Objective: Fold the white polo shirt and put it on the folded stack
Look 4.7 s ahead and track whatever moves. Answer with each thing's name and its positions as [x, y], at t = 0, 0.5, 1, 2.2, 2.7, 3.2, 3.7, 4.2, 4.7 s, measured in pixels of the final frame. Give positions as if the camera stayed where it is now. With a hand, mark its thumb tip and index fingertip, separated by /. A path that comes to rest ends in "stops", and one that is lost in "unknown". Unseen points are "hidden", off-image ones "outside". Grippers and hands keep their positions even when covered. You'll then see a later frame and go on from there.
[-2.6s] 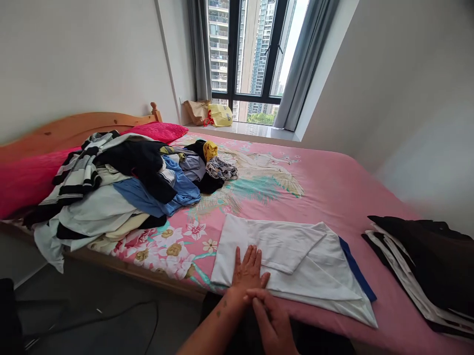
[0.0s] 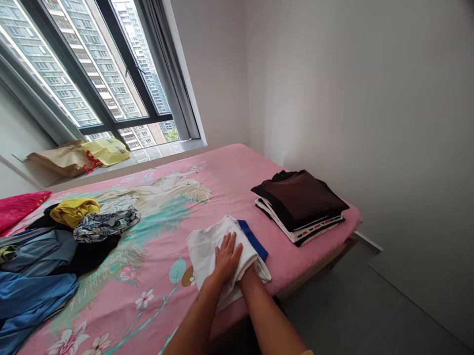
white polo shirt with blue collar: [222, 256] [224, 258] [218, 267] [217, 253] [217, 281] [215, 284] [213, 302] [210, 296] [210, 293]
left hand: [239, 243]/[235, 232] [254, 260]/[244, 240] [257, 298]/[260, 277] [211, 261]/[214, 243] outside/[224, 306] [196, 337]/[198, 335] [183, 354]/[181, 343] [180, 317]/[182, 300] [167, 334]/[171, 320]

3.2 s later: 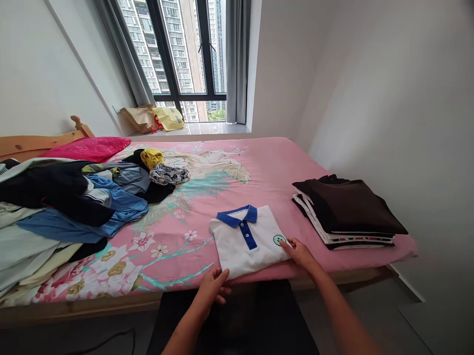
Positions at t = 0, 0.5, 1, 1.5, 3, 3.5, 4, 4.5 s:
white polo shirt with blue collar: [248, 243] [245, 253] [245, 248] stops
left hand: [231, 269]/[229, 270] [221, 274]/[217, 269] [224, 250]/[223, 241] [213, 257]/[212, 252] [218, 255]/[216, 261] [217, 227]/[213, 234] [215, 216]/[213, 221] [215, 213]/[213, 217]
right hand: [281, 242]/[283, 242] [276, 267]/[278, 270] [264, 231]/[266, 230] unknown

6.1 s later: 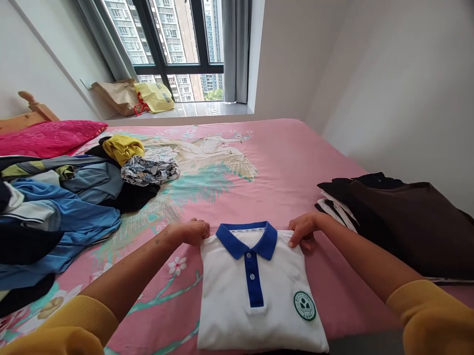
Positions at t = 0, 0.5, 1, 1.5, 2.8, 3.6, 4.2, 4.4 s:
white polo shirt with blue collar: [258, 289] [257, 288] [257, 287] [255, 283] [258, 291] [259, 296] stops
left hand: [199, 238]/[203, 238] [200, 245]/[200, 246] [205, 237]/[204, 252] unknown
right hand: [292, 248]/[302, 249] [287, 233]/[295, 238] [295, 235]/[297, 244] [296, 233]/[293, 240] [296, 258]/[300, 267] [322, 319]/[321, 313] [238, 335]/[231, 296] outside/[196, 326]

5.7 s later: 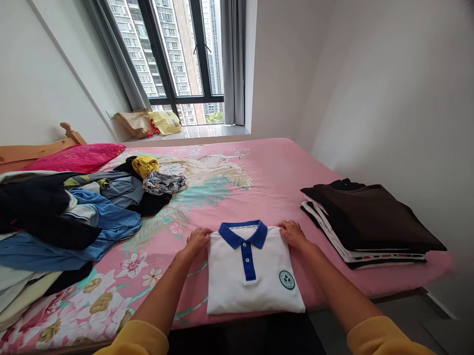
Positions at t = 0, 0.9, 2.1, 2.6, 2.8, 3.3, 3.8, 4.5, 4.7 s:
left hand: [210, 236]/[211, 234] [208, 248]/[205, 235] [214, 320]/[207, 324] [208, 324]/[208, 321] [190, 290]/[193, 271] [208, 246]/[205, 240] [195, 268]/[200, 261] [209, 318]/[209, 319] [211, 322]/[211, 318]
right hand: [282, 229]/[279, 227] [277, 237]/[279, 226] [299, 306]/[300, 313] [307, 309]/[302, 312] [309, 275]/[301, 260] [277, 238]/[281, 229] [314, 263]/[303, 255] [305, 315]/[302, 313] [305, 318]/[300, 313]

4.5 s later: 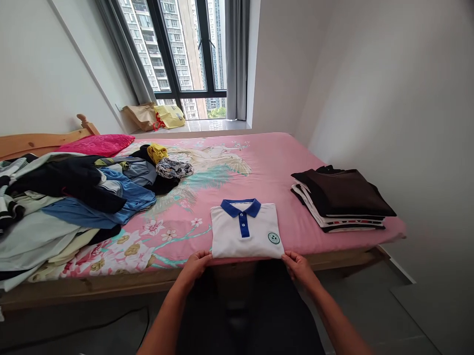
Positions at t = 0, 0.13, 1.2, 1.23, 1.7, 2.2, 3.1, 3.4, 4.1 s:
left hand: [214, 255]/[214, 259] [215, 256]/[215, 258] [214, 253]/[212, 265] [212, 254]/[211, 264] [227, 240]/[224, 228] [195, 284]/[183, 265] [214, 215]/[211, 222] [210, 211]/[209, 212] [222, 217]/[216, 207]
right hand: [283, 255]/[282, 258] [283, 256]/[280, 257] [281, 252]/[284, 262] [282, 252]/[285, 261] [263, 238]/[265, 225] [297, 288]/[289, 290] [210, 276]/[211, 253] [210, 279]/[209, 256] [267, 214]/[270, 207]

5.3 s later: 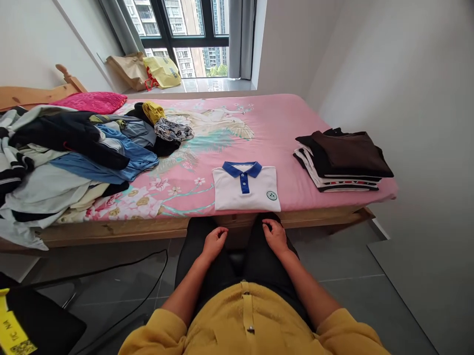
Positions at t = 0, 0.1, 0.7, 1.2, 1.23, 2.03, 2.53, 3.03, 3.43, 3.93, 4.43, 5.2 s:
left hand: [228, 233]/[228, 233] [228, 233]/[229, 232] [218, 214]/[216, 210] [220, 211]/[220, 207] [220, 211]/[220, 207] [208, 191]/[210, 193] [216, 170]/[214, 171] unknown
right hand: [264, 225]/[264, 222] [264, 225]/[265, 220] [275, 209]/[270, 210] [284, 199]/[285, 197] [281, 197]/[281, 195] [269, 171]/[274, 168] [268, 169]/[269, 172] [275, 169]/[277, 168] [270, 170]/[274, 167] [238, 163]/[238, 166] [231, 167]/[237, 171] [230, 169]/[234, 169]

